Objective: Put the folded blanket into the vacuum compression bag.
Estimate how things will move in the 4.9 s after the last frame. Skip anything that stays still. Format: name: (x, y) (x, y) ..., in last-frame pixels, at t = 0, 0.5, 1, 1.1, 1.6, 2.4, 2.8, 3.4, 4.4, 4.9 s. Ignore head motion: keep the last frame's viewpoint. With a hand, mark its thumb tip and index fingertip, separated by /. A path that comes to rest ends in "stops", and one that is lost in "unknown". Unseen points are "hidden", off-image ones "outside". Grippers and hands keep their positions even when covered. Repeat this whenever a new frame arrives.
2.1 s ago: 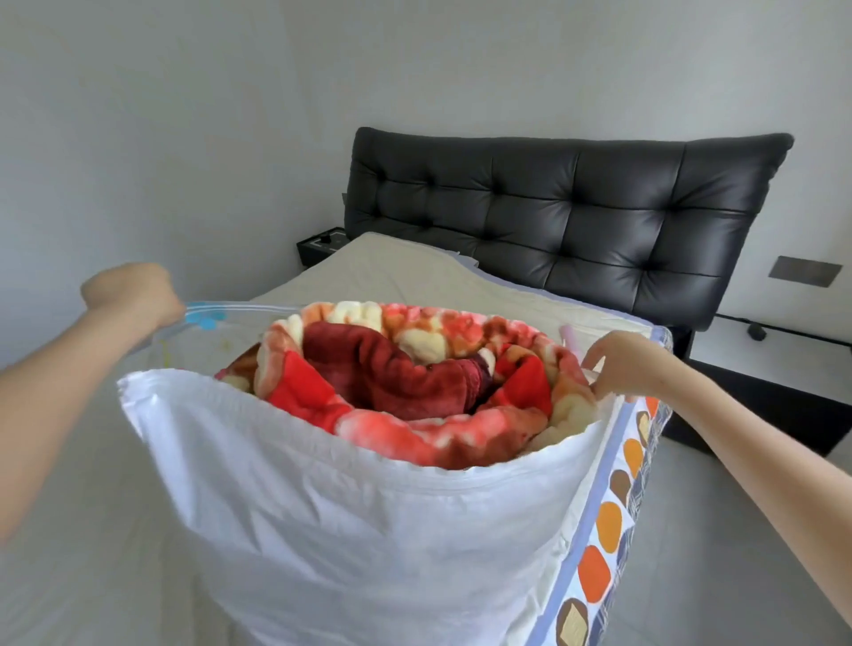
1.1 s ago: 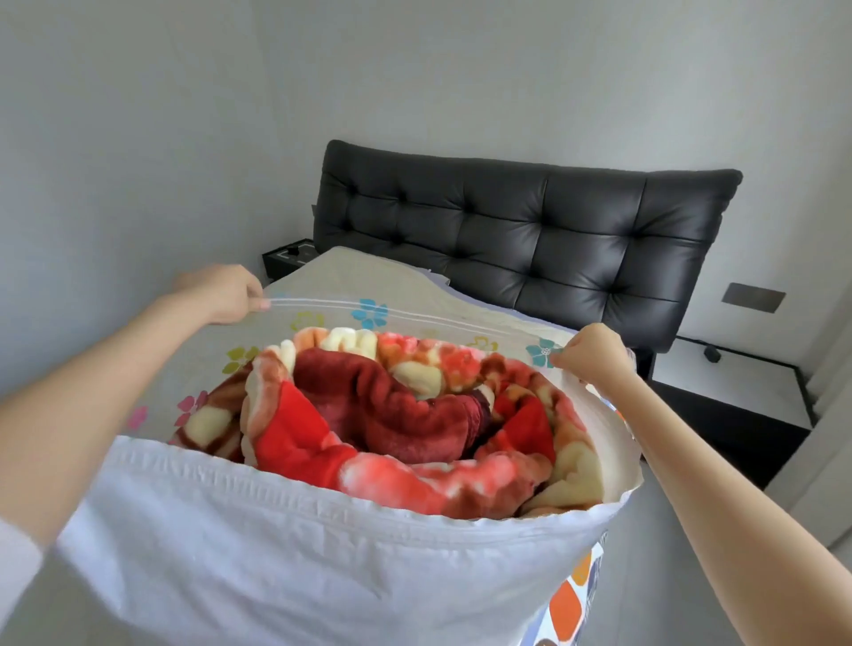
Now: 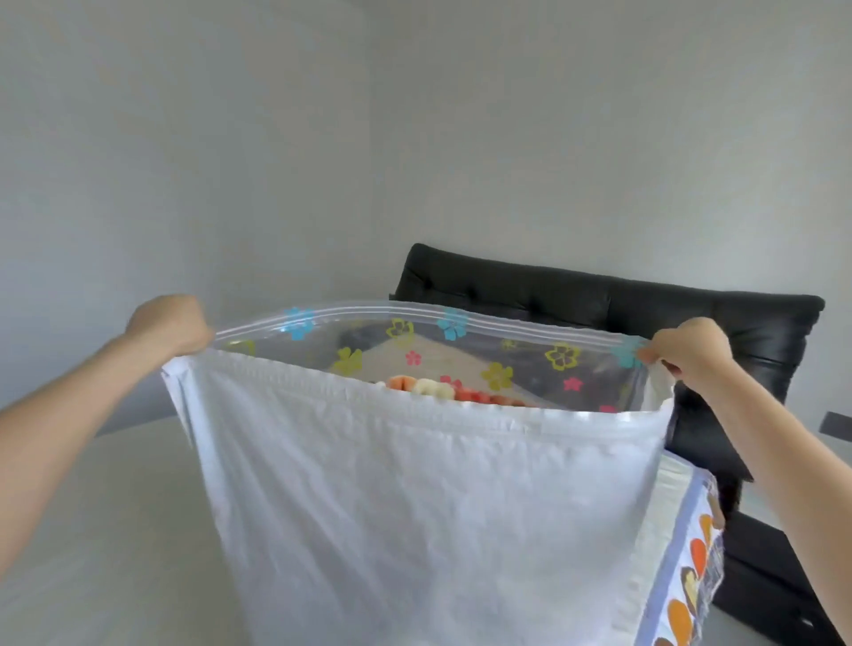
floral vacuum compression bag: (426, 499) (453, 514) (443, 479) (443, 484) (422, 497) (441, 639) outside (426, 561) (430, 525) (488, 348)
red patterned fleece blanket: (446, 393) (499, 410) (468, 396) (447, 386) (459, 450) (490, 606) (440, 584) (398, 448) hidden hidden
small white sealing clip: (173, 369) (242, 363) (233, 360) (231, 357) (153, 380) hidden hidden (113, 434) (175, 382) (337, 226)
left hand: (192, 338)/(187, 341) (499, 433)/(493, 400) (453, 394)/(431, 402) (440, 379)/(424, 387) (396, 415)/(386, 420) (411, 380)/(436, 379) (420, 364)/(435, 366) (434, 420)/(441, 426) (447, 419)/(417, 416) (472, 252)/(464, 256)
right hand: (655, 361)/(665, 363) (635, 391)/(647, 398) (477, 356)/(476, 339) (494, 341)/(485, 342) (504, 398)/(489, 406) (459, 474)/(478, 447) outside/(500, 626) (473, 460)/(487, 457) (498, 424)/(512, 426) (520, 254)/(516, 258)

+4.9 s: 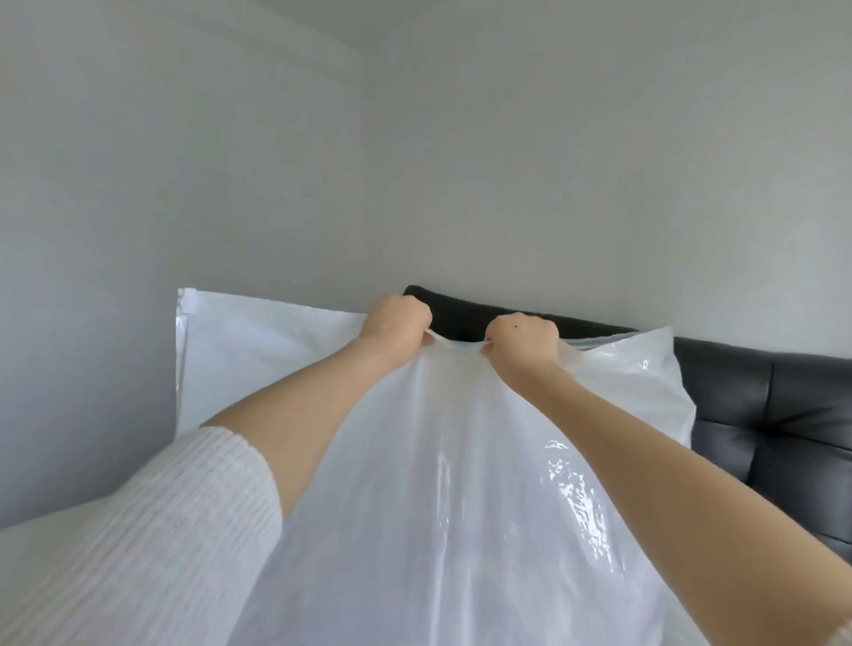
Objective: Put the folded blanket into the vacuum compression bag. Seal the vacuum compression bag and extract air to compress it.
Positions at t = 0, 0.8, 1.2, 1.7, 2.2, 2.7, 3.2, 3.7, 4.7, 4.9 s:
floral vacuum compression bag: (446, 493) (481, 645) outside outside outside outside outside outside outside outside
red patterned fleece blanket: hidden (485, 596) outside outside outside outside outside outside outside outside
left hand: (423, 332)/(411, 336) outside outside outside outside outside outside outside outside outside
right hand: (498, 336)/(494, 340) outside outside outside outside outside outside outside outside outside

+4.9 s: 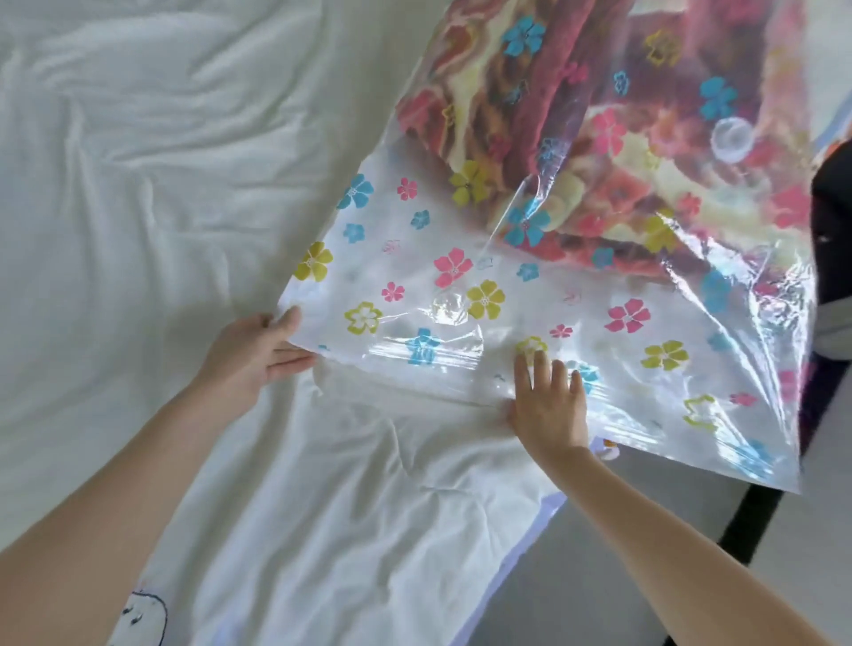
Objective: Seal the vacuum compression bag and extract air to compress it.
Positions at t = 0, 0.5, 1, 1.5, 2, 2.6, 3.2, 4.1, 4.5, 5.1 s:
floral vacuum compression bag: (592, 200) (586, 211) (578, 217) (562, 219) (511, 217) (486, 220) (472, 234) (463, 243) stops
small white sealing clip: hidden (281, 321) (275, 335) (270, 324) (265, 311) (265, 318) (268, 317) (270, 315) (289, 325) (288, 318)
left hand: (305, 314)/(308, 319) (306, 327)/(305, 324) (292, 346)/(290, 346) (275, 310)/(276, 316) (271, 298)/(264, 319) (264, 294)/(248, 319) (262, 300)/(251, 327) (264, 302)/(253, 334) (264, 308)/(240, 332) (288, 302)/(290, 342)
right hand: (525, 419)/(532, 366) (579, 417)/(561, 391) (524, 440)/(521, 449) (495, 425)/(499, 427) (253, 317)/(236, 328) (260, 325)/(239, 331) (270, 326)/(251, 341) (271, 322)/(255, 341) (285, 333)/(283, 343) (292, 320)/(287, 366)

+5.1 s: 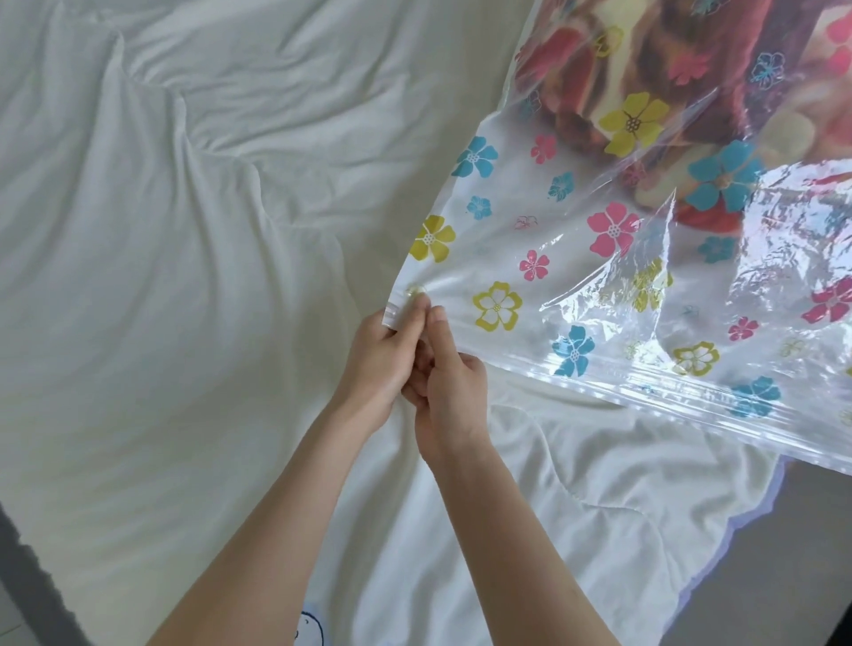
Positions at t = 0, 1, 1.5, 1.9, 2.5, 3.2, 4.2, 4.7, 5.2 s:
floral vacuum compression bag: (672, 206) (650, 223) (667, 227) (673, 237) (664, 247) (676, 246) (695, 232) (695, 230) (722, 233)
small white sealing clip: (437, 312) (464, 334) (473, 356) (473, 356) (481, 357) (512, 369) (512, 369) (512, 365) (531, 369)
left hand: (423, 292)/(429, 339) (421, 312)/(403, 335) (455, 323)/(447, 349) (456, 338)/(459, 358) (463, 339)/(472, 345) (457, 330)/(453, 343) (472, 339)/(481, 372) (479, 340)/(488, 372) (497, 345)/(510, 361)
right hand: (431, 313)/(436, 368) (452, 328)/(463, 359) (517, 355)/(516, 382) (495, 355)/(481, 385) (472, 344)/(468, 360) (536, 360)/(527, 385) (528, 359)/(533, 394) (507, 357)/(502, 403) (516, 361)/(526, 397)

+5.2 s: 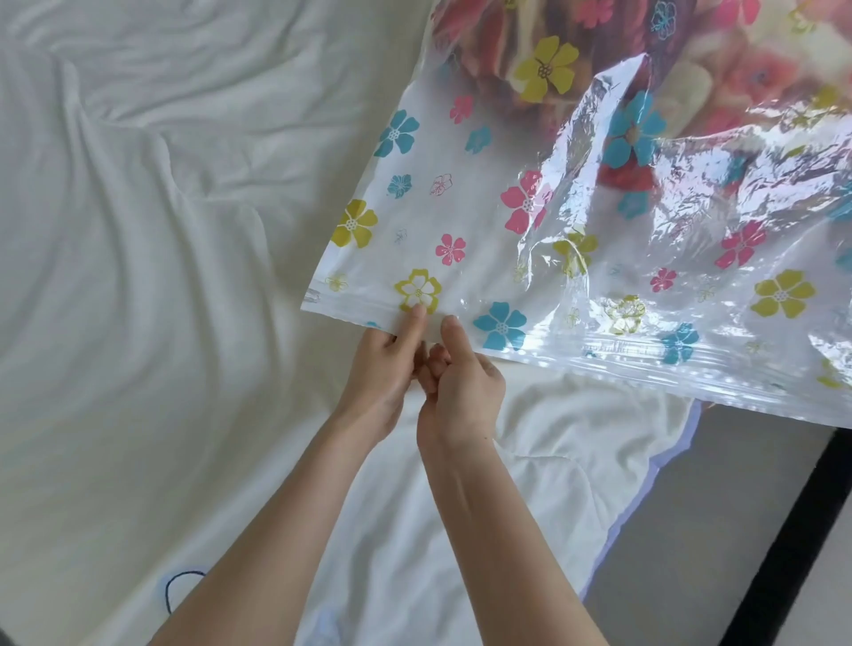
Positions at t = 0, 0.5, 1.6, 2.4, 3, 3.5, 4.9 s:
floral vacuum compression bag: (619, 180) (626, 181) (678, 184) (697, 140) (701, 152) (701, 165) (670, 181)
small white sealing clip: (450, 326) (488, 331) (509, 335) (509, 335) (509, 335) (509, 335) (494, 331)
left hand: (422, 308)/(435, 322) (414, 305)/(403, 337) (474, 316)/(471, 313) (484, 299)/(487, 300) (466, 309)/(472, 312) (468, 313)/(473, 314) (457, 305)/(477, 322)
right hand: (440, 322)/(447, 355) (475, 326)/(484, 340) (666, 360)/(662, 357) (681, 334)/(678, 359) (671, 373)/(664, 395) (662, 344)/(671, 380) (470, 328)/(481, 358)

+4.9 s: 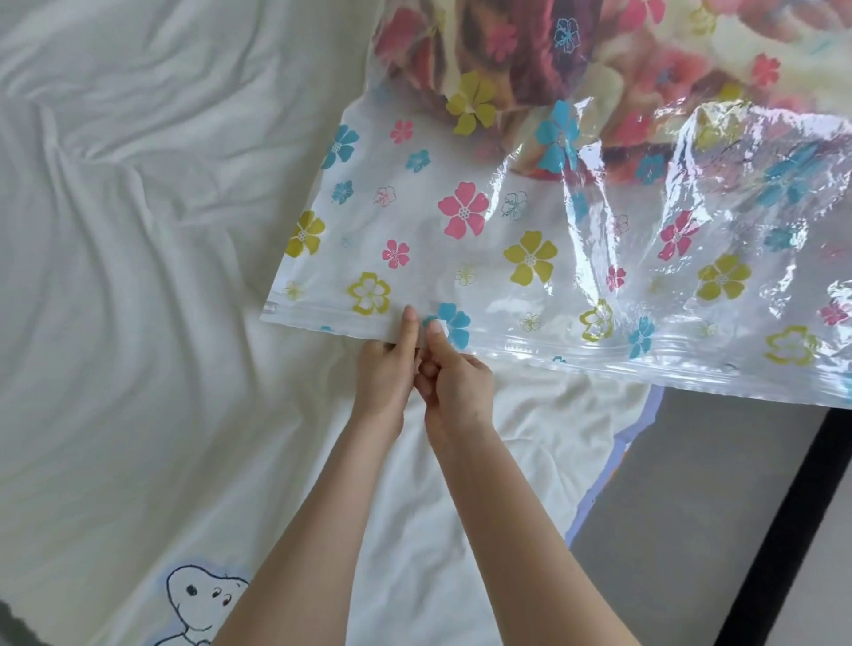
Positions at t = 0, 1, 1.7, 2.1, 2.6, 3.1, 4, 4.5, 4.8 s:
floral vacuum compression bag: (592, 173) (587, 187) (621, 177) (618, 175) (609, 174) (604, 173) (611, 183) (617, 175) (625, 174)
small white sealing clip: (435, 328) (490, 340) (510, 340) (510, 340) (510, 340) (503, 341) (529, 340) (544, 349) (544, 349)
left hand: (412, 304)/(432, 319) (426, 316)/(406, 347) (470, 311)/(473, 326) (469, 318)/(471, 334) (443, 316)/(450, 327) (446, 320)/(447, 321) (483, 323)/(492, 331) (472, 319)/(460, 345) (539, 326)/(538, 334)
right hand: (426, 325)/(434, 352) (480, 331)/(482, 339) (530, 327)/(530, 344) (529, 335)/(531, 358) (523, 331)/(523, 350) (489, 335)/(487, 350) (511, 336)/(526, 347) (585, 334)/(579, 351) (589, 347)/(593, 373)

